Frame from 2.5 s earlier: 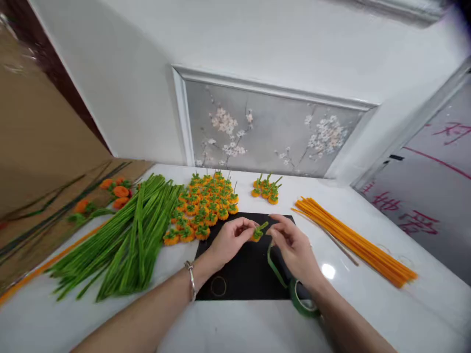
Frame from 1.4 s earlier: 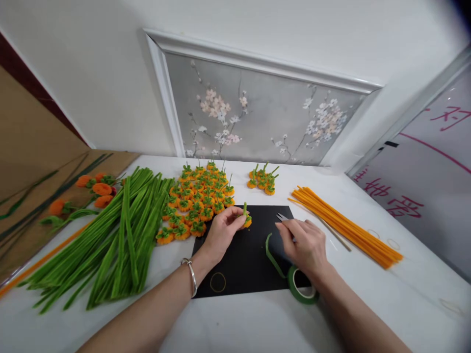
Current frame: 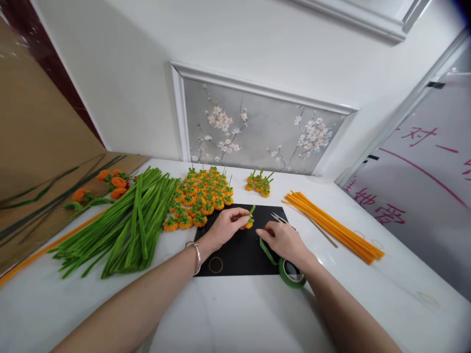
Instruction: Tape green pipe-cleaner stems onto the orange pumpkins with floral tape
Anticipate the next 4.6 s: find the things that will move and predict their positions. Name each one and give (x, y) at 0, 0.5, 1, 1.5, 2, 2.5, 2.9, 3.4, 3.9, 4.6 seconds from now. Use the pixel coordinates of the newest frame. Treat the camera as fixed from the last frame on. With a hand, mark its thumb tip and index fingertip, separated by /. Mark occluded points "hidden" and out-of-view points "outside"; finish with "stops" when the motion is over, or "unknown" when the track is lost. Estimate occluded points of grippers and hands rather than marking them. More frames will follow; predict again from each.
orange pipe-cleaner pumpkin with green stem: (249, 222) (251, 220) (254, 218) (256, 226) (257, 227) (258, 229) (258, 230) (260, 234) (259, 231) (260, 229)
roll of green floral tape: (292, 272) (292, 268) (295, 261) stops
left hand: (252, 218)/(253, 217) (251, 219)/(253, 213) (253, 214)/(255, 211) (258, 220)/(260, 213) (259, 221)/(260, 220) (261, 221)/(260, 222) (260, 222)/(260, 222) stops
right hand: (260, 228)/(268, 237) (266, 222)/(264, 228) (268, 215)/(266, 216) (267, 220)/(264, 223) (265, 222)/(263, 226) (264, 227)/(261, 229) (265, 225)/(261, 228) (265, 226)/(263, 230) stops

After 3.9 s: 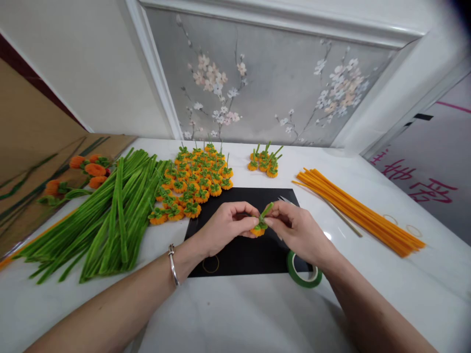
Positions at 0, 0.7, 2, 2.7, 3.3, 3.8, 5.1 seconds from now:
left hand: (262, 221)/(262, 220) (263, 220)/(262, 220) (257, 219)/(260, 223) (264, 220)/(262, 207) (264, 218)/(263, 217) (264, 219)/(265, 218) (257, 219)/(261, 219)

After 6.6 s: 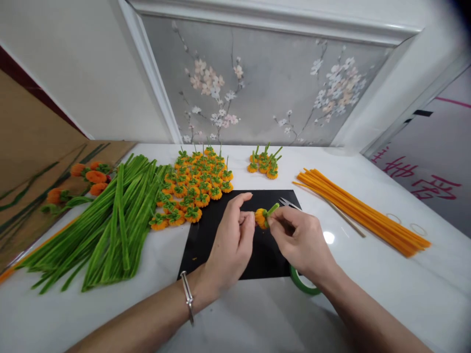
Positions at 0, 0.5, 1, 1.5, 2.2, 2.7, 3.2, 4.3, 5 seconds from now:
orange pipe-cleaner pumpkin with green stem: (263, 218) (259, 225) (262, 225) (260, 222) (262, 217) (260, 219) (265, 220) (260, 227) (264, 232)
left hand: (253, 218)/(254, 197) (255, 206)/(265, 221) (266, 233)/(268, 226) (260, 216)/(266, 211) (269, 228)/(261, 216) (260, 222)/(267, 219) (259, 208)/(264, 201) (263, 218)/(263, 217) (265, 229)/(271, 235)

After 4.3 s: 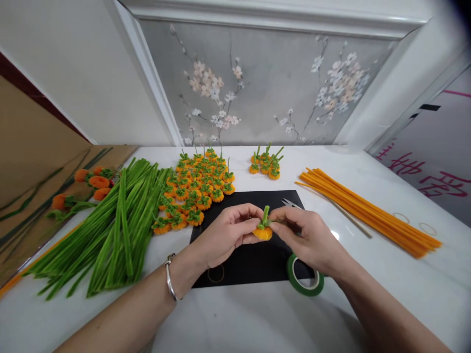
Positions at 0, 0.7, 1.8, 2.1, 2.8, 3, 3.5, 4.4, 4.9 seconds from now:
orange pipe-cleaner pumpkin with green stem: (263, 230) (268, 235) (264, 234) (268, 254) (255, 246) (254, 243) (257, 230) (256, 241) (257, 237)
left hand: (266, 222)/(266, 220) (268, 232)/(275, 238) (261, 227)/(273, 235) (272, 245)/(275, 250) (266, 233)/(261, 243) (260, 229)/(261, 244) (256, 223)/(258, 233) (265, 228)/(256, 236) (260, 229)/(256, 238)
right hand: (274, 225)/(269, 228) (275, 226)/(278, 235) (272, 218)/(276, 223) (272, 225)/(272, 241) (266, 235)/(258, 224) (265, 233)/(259, 221) (266, 224)/(267, 227) (268, 230)/(260, 217) (271, 216)/(271, 225)

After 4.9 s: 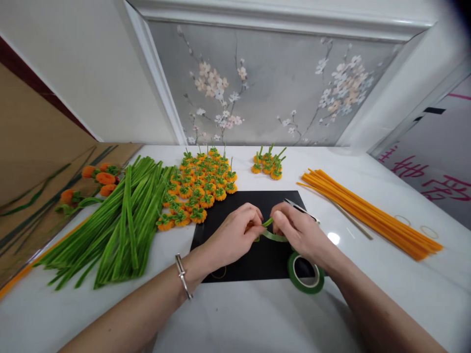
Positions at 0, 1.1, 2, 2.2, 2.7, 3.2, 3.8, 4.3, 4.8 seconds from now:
orange pipe-cleaner pumpkin with green stem: (258, 234) (259, 245) (256, 246) (256, 247) (254, 245) (265, 252) (261, 242) (261, 251) (263, 246)
left hand: (261, 227)/(258, 236) (271, 240)/(270, 241) (267, 241)/(262, 244) (266, 241)/(261, 246) (264, 239)/(257, 242) (272, 244)/(272, 243) (260, 233)/(265, 244) (268, 243)/(273, 251) (266, 237)/(275, 249)
right hand: (272, 214)/(273, 223) (269, 232)/(264, 220) (266, 229)/(264, 228) (265, 231)/(270, 241) (267, 228)/(268, 241) (271, 225)/(267, 231) (267, 226)/(264, 230) (270, 230)/(264, 229) (274, 233)/(264, 229)

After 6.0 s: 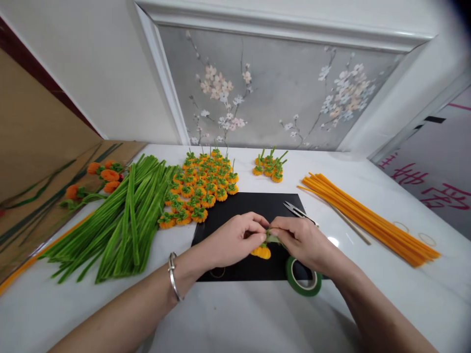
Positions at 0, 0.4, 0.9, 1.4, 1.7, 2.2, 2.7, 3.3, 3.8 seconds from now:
left hand: (264, 236)/(261, 254) (268, 241)/(262, 248) (262, 242)/(257, 247) (270, 244)/(259, 247) (270, 239)/(261, 247) (261, 230)/(260, 242) (268, 230)/(267, 247) (264, 243)/(263, 246) (257, 238)/(260, 245)
right hand: (273, 229)/(279, 245) (269, 235)/(264, 230) (270, 228)/(278, 241) (266, 234)/(264, 234) (271, 234)/(262, 227) (270, 231)/(265, 225) (268, 226)/(272, 241) (264, 235)/(265, 239) (265, 234)/(280, 247)

